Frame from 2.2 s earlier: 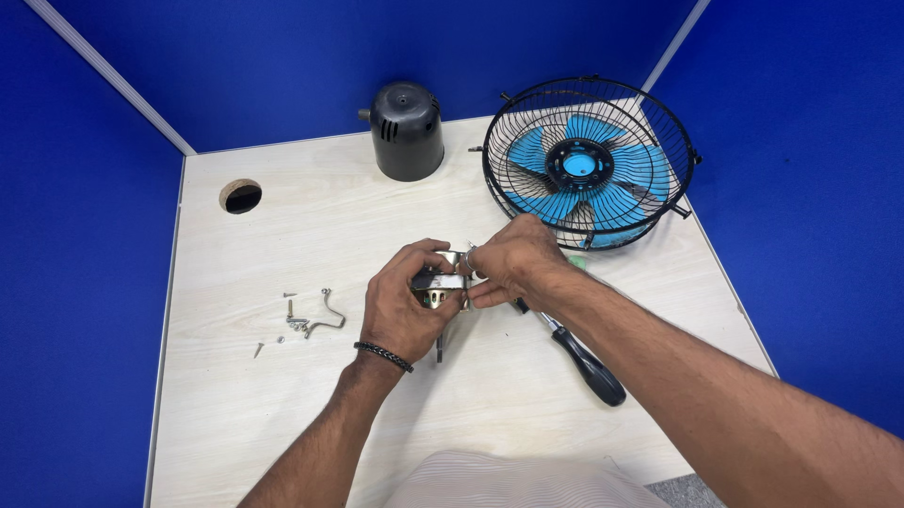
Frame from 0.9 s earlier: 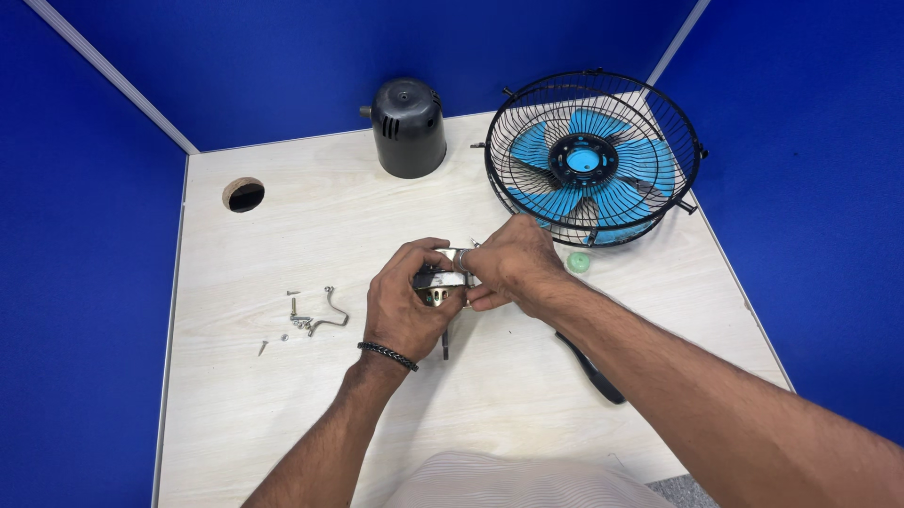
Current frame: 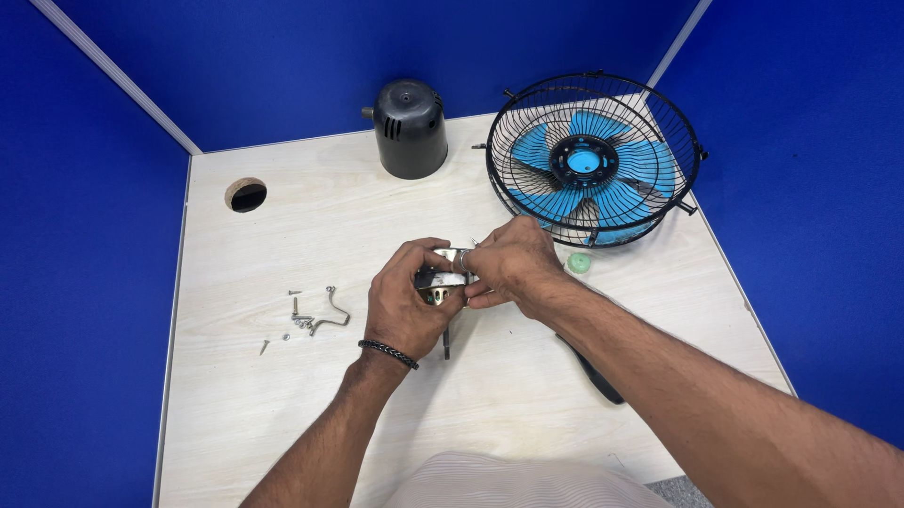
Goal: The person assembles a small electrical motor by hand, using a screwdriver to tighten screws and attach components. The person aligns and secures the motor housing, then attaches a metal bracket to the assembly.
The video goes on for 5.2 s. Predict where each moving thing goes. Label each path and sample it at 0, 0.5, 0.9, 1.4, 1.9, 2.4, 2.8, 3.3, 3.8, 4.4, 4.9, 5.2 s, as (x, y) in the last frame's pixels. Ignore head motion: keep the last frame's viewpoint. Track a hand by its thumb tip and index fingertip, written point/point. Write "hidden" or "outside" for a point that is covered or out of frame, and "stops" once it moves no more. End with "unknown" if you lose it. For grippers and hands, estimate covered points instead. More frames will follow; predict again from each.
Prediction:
yellow and black screwdriver: (524, 286) (524, 286) (524, 286) (524, 286) (524, 286) (553, 289) (593, 311) (575, 323) (574, 325) (573, 324) (570, 314) (564, 312)
left hand: (466, 293)/(449, 271) (467, 291)/(450, 270) (466, 292)/(452, 266) (463, 281)/(451, 261) (457, 278)/(443, 261) (451, 277)/(443, 265) (446, 269)/(441, 256) stops
right hand: (467, 265)/(475, 268) (471, 267)/(478, 264) (470, 269)/(477, 268) (508, 280)/(511, 283) (506, 328)/(514, 294) (520, 313)/(543, 294) (521, 309)/(522, 310) (501, 313)/(502, 315) (501, 314)/(503, 313) (500, 312)/(501, 307) (496, 302)/(500, 304) (493, 312)/(504, 299)

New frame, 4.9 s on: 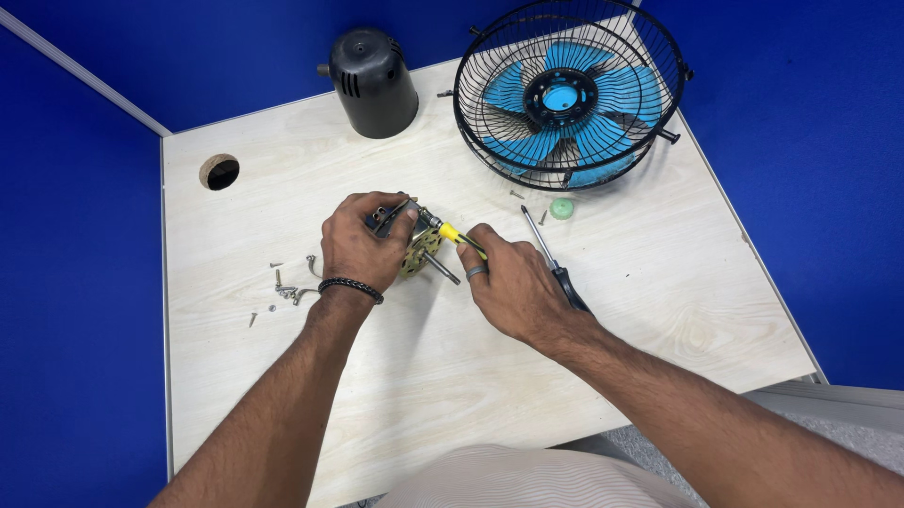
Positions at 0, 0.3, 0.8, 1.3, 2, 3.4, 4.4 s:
yellow and black screwdriver: (459, 238) (459, 243) (453, 241) (453, 240) (448, 232) (432, 231) (431, 226)
right hand: (465, 251)/(474, 253) (465, 261)/(477, 248) (461, 238)/(464, 252) (449, 244)/(462, 251) (447, 244)/(460, 253) (443, 226)/(451, 272) (437, 228)/(454, 258)

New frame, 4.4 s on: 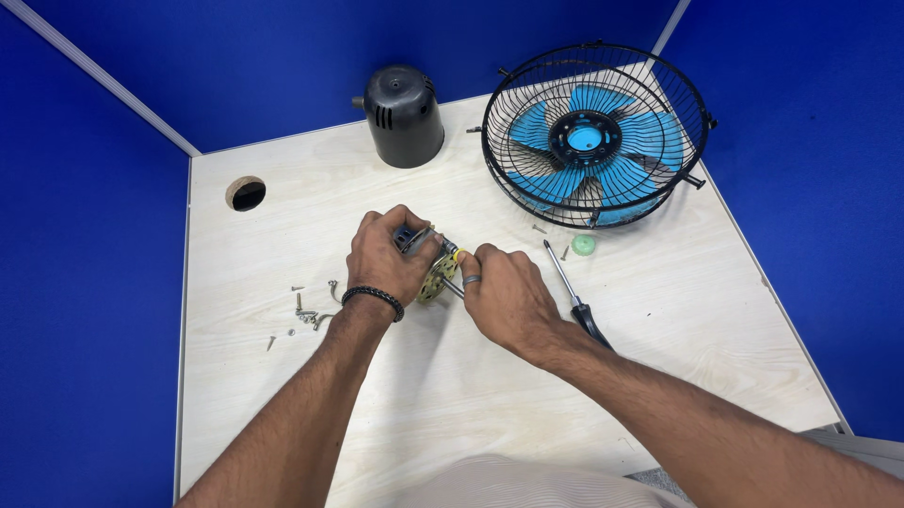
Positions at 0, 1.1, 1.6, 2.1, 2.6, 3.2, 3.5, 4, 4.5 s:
metal fan motor: (427, 258) (423, 260) (424, 259) (422, 258) (412, 252) (414, 263) (406, 269) (331, 278) (218, 281)
yellow and black screwdriver: (459, 255) (458, 259) (452, 252) (458, 257) (463, 257) (482, 283) (477, 284) (490, 294) (490, 294)
left hand: (435, 242)/(424, 237) (431, 243)/(423, 239) (431, 242)/(422, 237) (438, 255)/(421, 234) (433, 285)/(388, 249) (436, 285)/(395, 239) (435, 301)/(392, 247) (355, 294)/(308, 260) (246, 293)/(197, 264)
right hand: (463, 258)/(477, 287) (460, 265)/(474, 277) (461, 254)/(470, 285) (463, 249)/(467, 281) (472, 253)/(479, 288) (490, 307)/(499, 292) (482, 308)/(495, 287) (402, 294)/(402, 280) (297, 333)/(300, 329)

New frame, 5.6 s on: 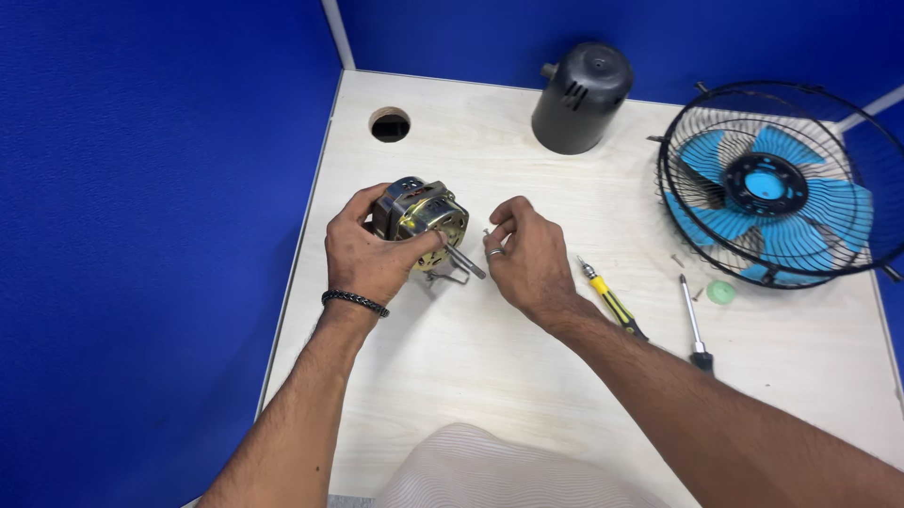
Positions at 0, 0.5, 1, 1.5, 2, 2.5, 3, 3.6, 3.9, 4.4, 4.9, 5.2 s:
metal fan motor: (420, 220) (557, 250) (563, 246) (564, 246) (559, 247) (558, 245) (557, 247) (557, 248) (556, 246) (560, 249) (563, 256) (566, 261)
small metal screw: (487, 233) (625, 248) hidden hidden hidden hidden hidden hidden hidden hidden hidden hidden
left hand: (440, 242)/(396, 194) (575, 284)/(545, 217) (585, 289)/(557, 220) (589, 271)/(558, 222) (585, 281)/(562, 228) (584, 281)/(561, 229) (585, 283)/(564, 231) (590, 290)/(566, 237) (592, 288)/(564, 236) (593, 292)/(567, 232) (582, 279)/(566, 244) (580, 280)/(567, 250)
right hand: (494, 246)/(497, 230) (628, 248)/(635, 244) (593, 276)/(594, 269) (584, 267)/(592, 264) (576, 260)/(585, 262) (578, 261)/(588, 261) (578, 266)/(593, 268) (576, 265)/(592, 263) (579, 261)/(579, 253) (581, 254)/(579, 229) (583, 264)/(583, 253) (585, 258)/(581, 256)

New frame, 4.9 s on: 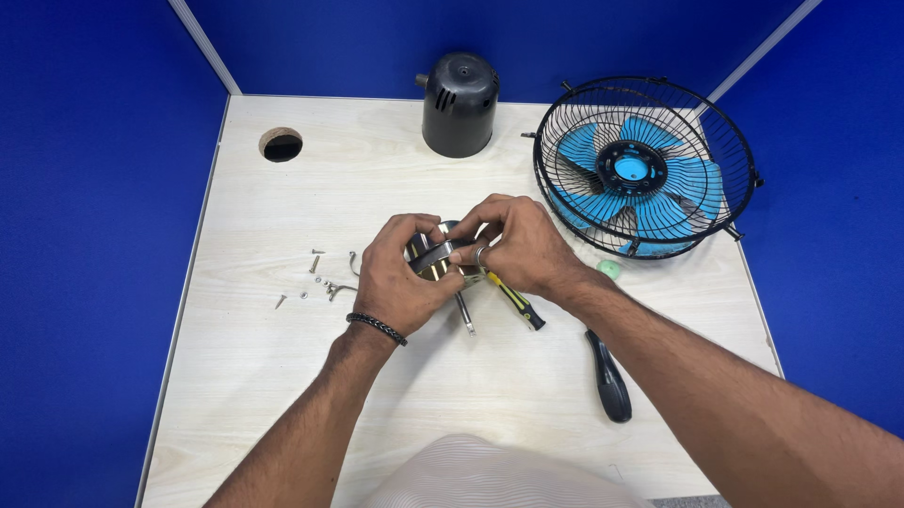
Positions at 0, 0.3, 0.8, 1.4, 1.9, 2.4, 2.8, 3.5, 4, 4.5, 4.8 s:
metal fan motor: (438, 254) (439, 258) (420, 272) (436, 236) (430, 227) (434, 228) (432, 255) (463, 249) (461, 260) stops
left hand: (459, 273)/(438, 242) (455, 274)/(438, 248) (447, 275)/(430, 250) (424, 277)/(420, 283) (415, 275)/(404, 248) (417, 277)/(410, 265) (419, 265)/(404, 249) (474, 267)/(457, 249) (475, 291)/(474, 256) (480, 294)/(483, 261) (478, 293)/(482, 260)
right hand: (454, 259)/(455, 248) (456, 253)/(456, 251) (401, 225)/(395, 218) (350, 245)/(353, 232) (346, 247)/(352, 230) (342, 240)/(348, 222) (334, 214)/(342, 207) (499, 233)/(495, 225) (496, 239)/(485, 234) (506, 260)/(500, 253) (502, 263)/(497, 258)

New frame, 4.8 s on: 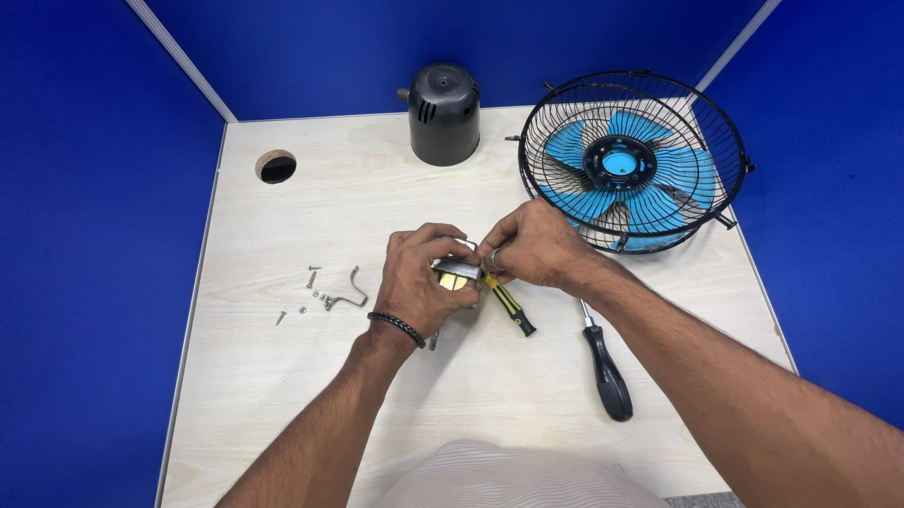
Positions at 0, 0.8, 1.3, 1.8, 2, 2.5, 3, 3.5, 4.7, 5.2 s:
right hand: (491, 267)/(487, 263) (489, 265)/(487, 265) (484, 260)/(489, 267) (481, 265)/(496, 257) (482, 265)/(491, 257) (487, 265)/(492, 274) (483, 262)/(490, 268) (480, 264)/(497, 272) (484, 261)/(497, 270) (479, 253)/(495, 269)

